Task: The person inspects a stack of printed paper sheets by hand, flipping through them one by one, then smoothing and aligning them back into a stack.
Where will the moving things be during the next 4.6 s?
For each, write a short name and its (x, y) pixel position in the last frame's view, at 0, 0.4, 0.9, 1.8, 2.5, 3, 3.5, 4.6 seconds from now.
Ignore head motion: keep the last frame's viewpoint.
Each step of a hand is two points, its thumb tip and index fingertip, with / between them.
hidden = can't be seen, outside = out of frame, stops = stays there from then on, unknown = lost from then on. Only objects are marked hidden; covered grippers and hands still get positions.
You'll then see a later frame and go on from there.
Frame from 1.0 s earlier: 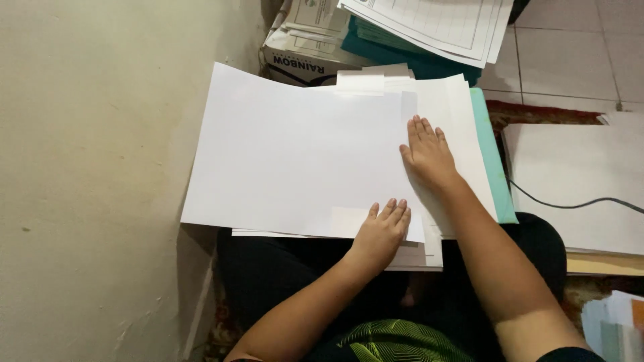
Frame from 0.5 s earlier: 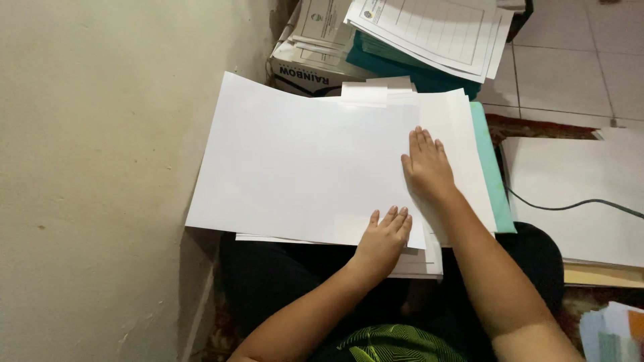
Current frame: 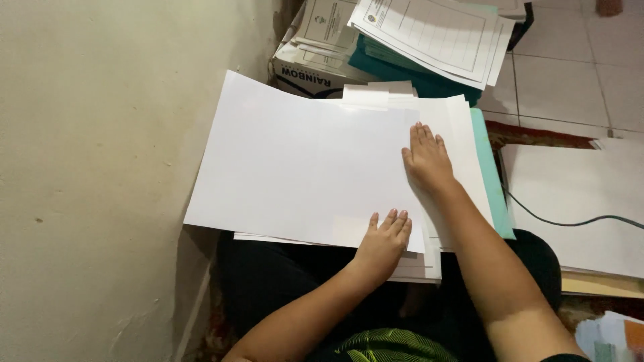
large white paper sheet: (310, 171) (313, 173) (312, 170) (389, 179) (377, 188) (378, 187) (381, 186) (371, 188)
left hand: (398, 241)/(409, 223) (399, 243)/(410, 224) (390, 231)/(404, 210) (309, 148)/(298, 135) (356, 172)/(338, 154) (361, 170)/(357, 149) (362, 166)/(344, 146) (356, 165)/(341, 142)
right hand: (403, 150)/(412, 131) (404, 131)/(412, 114) (446, 146)/(436, 140) (472, 181)/(476, 173) (410, 189)/(423, 178) (391, 154)/(395, 136) (425, 183)/(447, 167) (412, 147)/(429, 127)

